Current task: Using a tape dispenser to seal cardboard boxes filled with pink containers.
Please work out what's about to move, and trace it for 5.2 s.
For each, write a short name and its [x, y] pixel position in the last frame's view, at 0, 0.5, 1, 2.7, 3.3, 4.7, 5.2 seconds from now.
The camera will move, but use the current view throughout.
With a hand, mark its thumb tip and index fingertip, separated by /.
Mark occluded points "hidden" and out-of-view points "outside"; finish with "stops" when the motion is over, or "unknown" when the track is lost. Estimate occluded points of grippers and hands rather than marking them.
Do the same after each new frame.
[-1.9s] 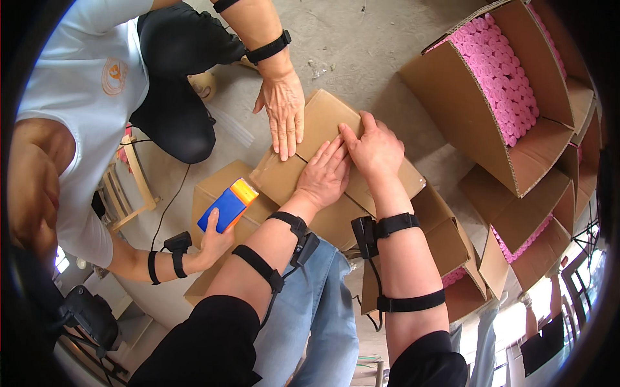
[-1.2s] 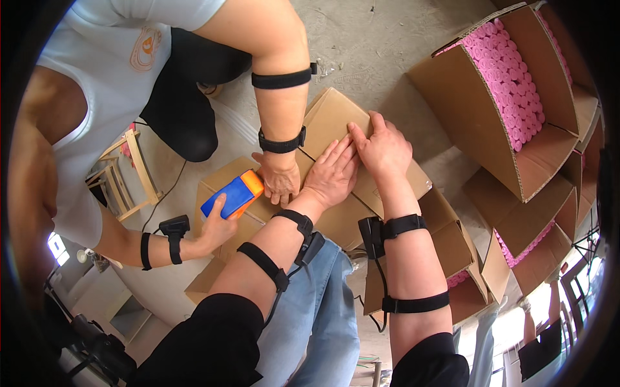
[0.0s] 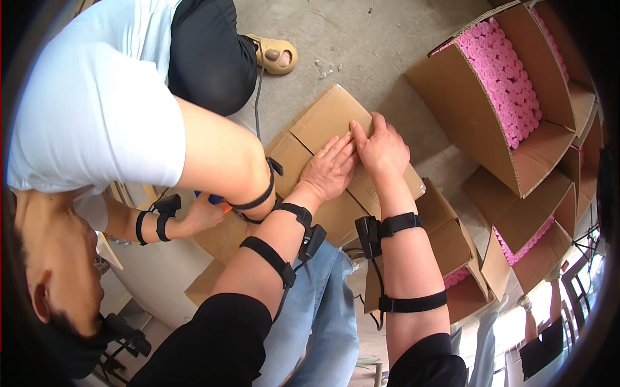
left hand: [351, 166]/[358, 149] [349, 163]/[357, 149] [350, 165]/[356, 149] [349, 167]/[357, 150] [351, 168]/[356, 151] [350, 180]/[358, 163] [357, 176]/[362, 161]

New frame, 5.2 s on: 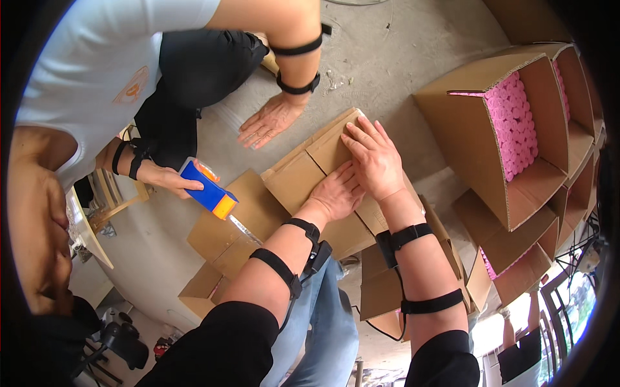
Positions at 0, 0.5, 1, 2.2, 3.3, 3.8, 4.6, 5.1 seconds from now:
closed cardboard box: [344, 184] [340, 185] [343, 183] [348, 181] [325, 173] [312, 169] stops
left hand: [360, 194]/[366, 180] [359, 193]/[368, 172] [356, 195]/[364, 180] [336, 194]/[305, 188] [300, 170]/[273, 156] [292, 171]/[258, 152] [290, 165]/[261, 150] [292, 160]/[272, 142]
right hand: [354, 156]/[343, 132] [294, 175]/[290, 150] [321, 144]/[318, 117] [373, 181]/[403, 158] [343, 187]/[385, 182] [332, 184]/[375, 181] [334, 184]/[372, 179] [335, 186]/[376, 188]

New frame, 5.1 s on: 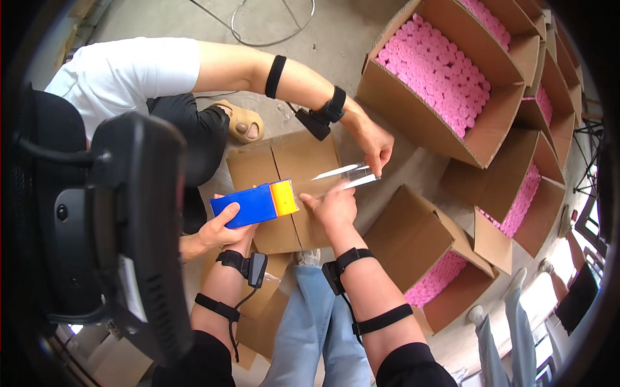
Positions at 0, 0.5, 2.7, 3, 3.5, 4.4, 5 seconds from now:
left hand: [264, 190]/[246, 181] [263, 197]/[235, 193] [262, 194]/[238, 187] [263, 194]/[250, 185] [230, 185]/[234, 173] [260, 249]/[253, 245] [264, 285]/[268, 271]
right hand: [304, 200]/[344, 189] [298, 198]/[337, 185] stops

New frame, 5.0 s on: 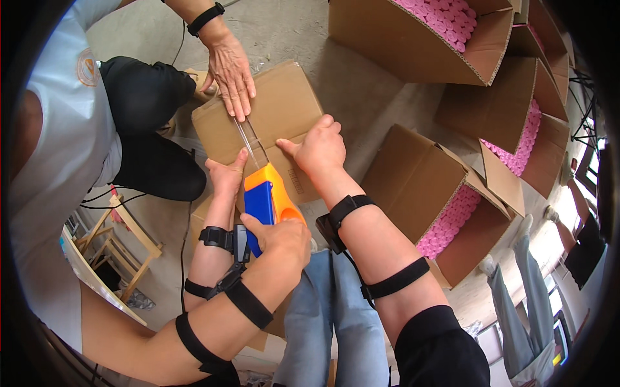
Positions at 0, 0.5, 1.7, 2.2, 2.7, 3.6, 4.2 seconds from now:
left hand: [262, 255]/[264, 238] [301, 260]/[265, 249] [329, 272]/[309, 264] [292, 226]/[276, 212] [338, 276]/[337, 241] [295, 234]/[305, 223] [300, 173]/[276, 145]
right hand: [282, 145]/[325, 126] [283, 144]/[328, 126] [284, 142]/[327, 123] [279, 141]/[322, 120] [288, 141]/[334, 123] [268, 139]/[315, 109] [250, 149]/[236, 120]

